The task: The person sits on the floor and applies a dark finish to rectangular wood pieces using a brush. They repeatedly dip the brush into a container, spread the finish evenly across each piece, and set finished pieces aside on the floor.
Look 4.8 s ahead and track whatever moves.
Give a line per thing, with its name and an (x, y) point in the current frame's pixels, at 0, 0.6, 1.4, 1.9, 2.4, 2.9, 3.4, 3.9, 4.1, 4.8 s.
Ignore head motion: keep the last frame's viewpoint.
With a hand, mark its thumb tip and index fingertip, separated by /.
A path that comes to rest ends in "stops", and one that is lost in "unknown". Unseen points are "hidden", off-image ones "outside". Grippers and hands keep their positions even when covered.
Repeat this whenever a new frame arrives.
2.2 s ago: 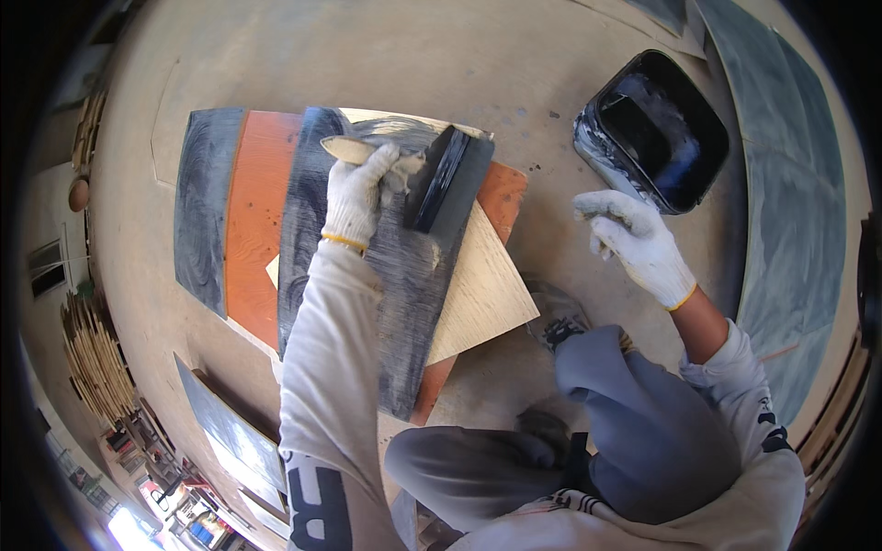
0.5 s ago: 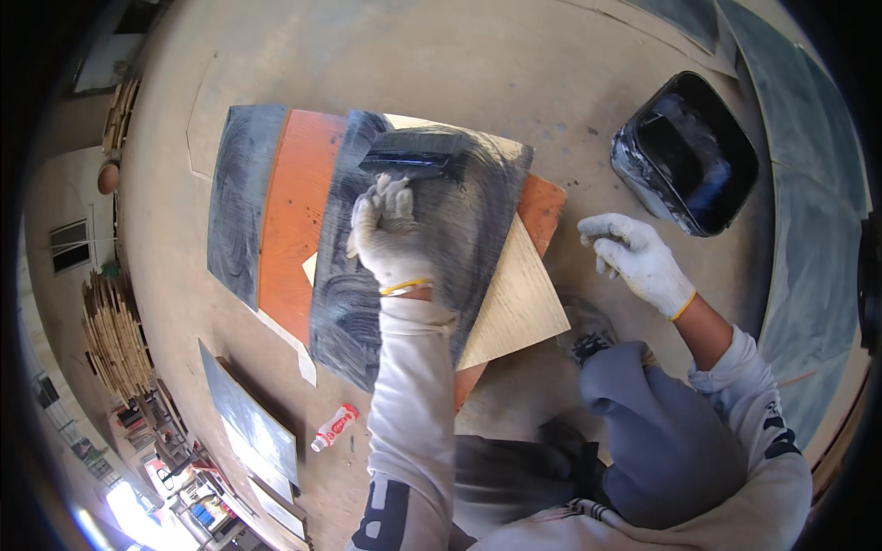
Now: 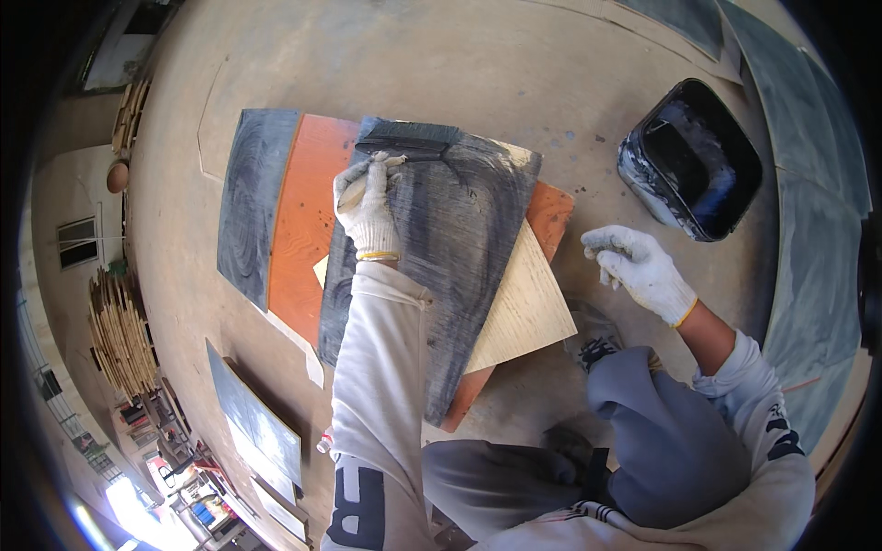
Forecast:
wide brush with wooden handle: (395, 154) (469, 171) (474, 176) (435, 182) (416, 170) (443, 197) (481, 272) (492, 241) (415, 177) (419, 125)
left hand: (385, 162)/(372, 163) (456, 188)/(440, 185) (477, 192)/(463, 190) (421, 191)/(406, 190) (401, 182)/(392, 182) (447, 217)/(434, 220) (517, 320)/(485, 296) (440, 390)/(432, 374) (399, 407)/(389, 395) (410, 409)/(407, 405)
right hand: (603, 259)/(587, 242) (587, 267)/(569, 254) (581, 273)/(563, 260) (584, 272)/(567, 260) (578, 275)/(561, 264) (571, 285)/(553, 274) (496, 305)/(482, 279) (536, 263)/(505, 237) (447, 181)/(426, 164) (467, 147)/(439, 108)

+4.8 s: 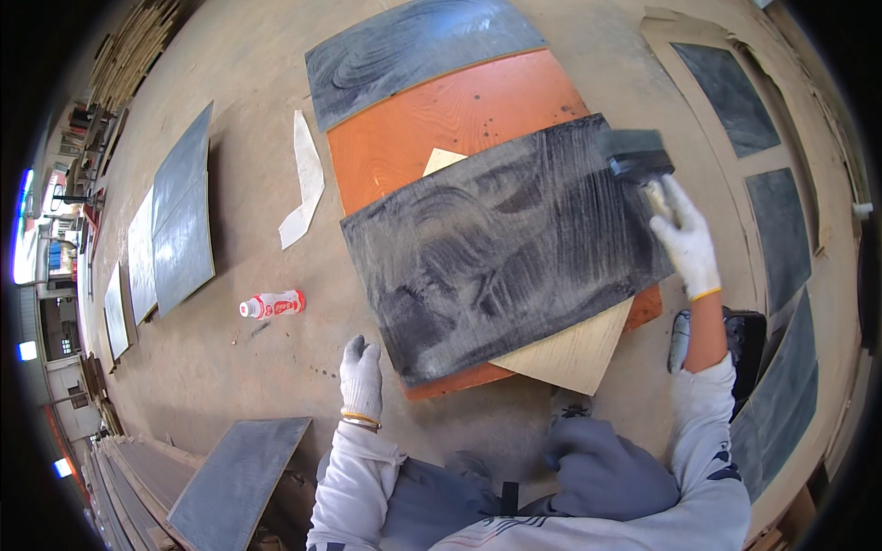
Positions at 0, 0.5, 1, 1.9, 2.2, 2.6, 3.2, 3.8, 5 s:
wide brush with wooden handle: (644, 171) (609, 168) (583, 157) (570, 194) (501, 301) (514, 231) (632, 278) (726, 376) (729, 365)
dark-stained wood panel: (503, 251) (503, 251) (503, 251) (503, 251) (503, 251) (504, 252) (503, 250) (506, 247) (533, 256)
left hand: (373, 345)/(364, 337) (368, 339)/(371, 335) (360, 342)/(363, 337) (366, 325)/(366, 322) (370, 318)/(373, 311) (379, 322)/(383, 309) (373, 312)/(379, 300) (374, 319)/(382, 308) (445, 390)/(474, 375)
right hand: (656, 220)/(663, 179) (634, 202)/(625, 171) (625, 175)/(592, 156) (611, 215)/(591, 189) (549, 287)/(529, 275) (554, 239)/(533, 223) (619, 313)/(628, 304) (685, 398)/(695, 396) (740, 372)/(743, 363)

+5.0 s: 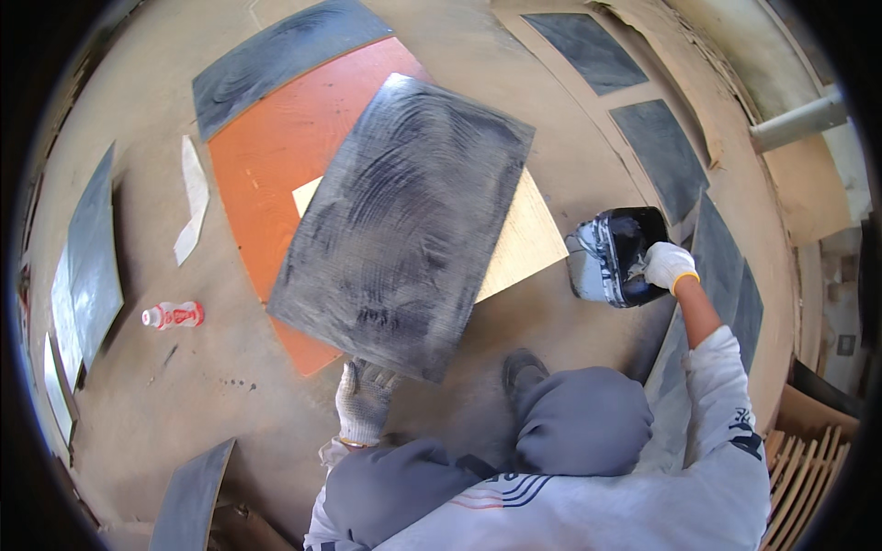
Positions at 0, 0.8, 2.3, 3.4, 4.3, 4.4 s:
dark-stained wood panel: (404, 220) (394, 264) (347, 121) stops
light bare wood panel: (521, 237) (515, 278) (404, 258) (403, 247) (415, 247) (415, 247)
left hand: (344, 365)/(370, 346) (332, 417)/(352, 396) (225, 260)/(227, 253) (289, 269)/(264, 247) (302, 274)/(290, 242) (302, 274)/(289, 242)
right hand: (653, 272)/(654, 265) (528, 305)/(517, 306) (511, 285)/(504, 280) (499, 281)/(486, 290) (634, 284)/(631, 279) (635, 286)/(632, 280)

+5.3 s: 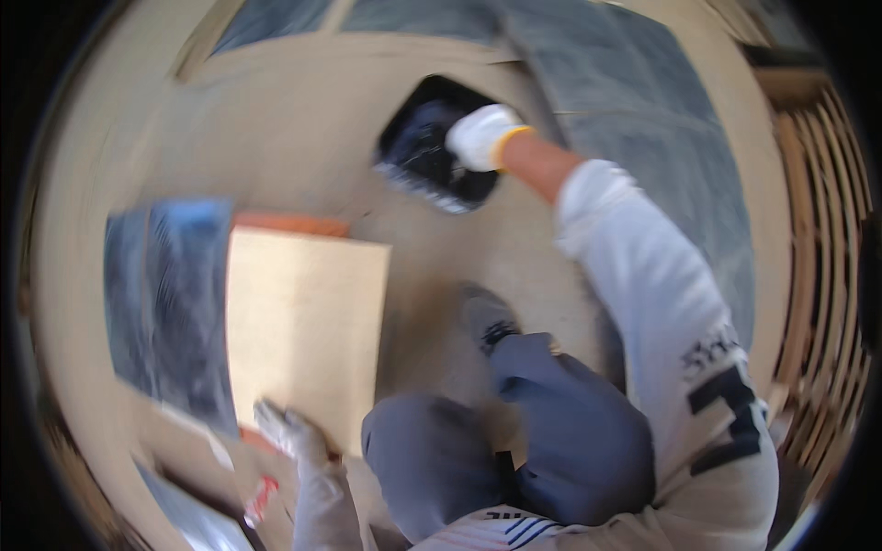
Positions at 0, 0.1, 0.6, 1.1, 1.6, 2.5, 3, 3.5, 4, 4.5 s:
wide brush with wooden handle: hidden hidden (467, 155) (470, 139) (491, 135) (498, 138) (478, 145) (470, 135) (482, 134) (315, 344)
left hand: (295, 403)/(271, 393) (295, 404)/(273, 396) (293, 404)/(269, 396) (302, 408)/(275, 400) (307, 408)/(279, 398) (307, 401)/(276, 401) (380, 382)/(356, 370) (458, 371)/(441, 359) (451, 375)/(432, 365) (494, 388)/(484, 376)
right hand: (488, 151)/(484, 150) (478, 152)/(479, 149) (488, 160)/(487, 159) (523, 150)/(518, 146) (540, 134)/(528, 141) (544, 141)/(529, 144) (528, 151)/(515, 129) (539, 153)/(509, 131) (544, 151)/(520, 127) (383, 319)/(345, 310)

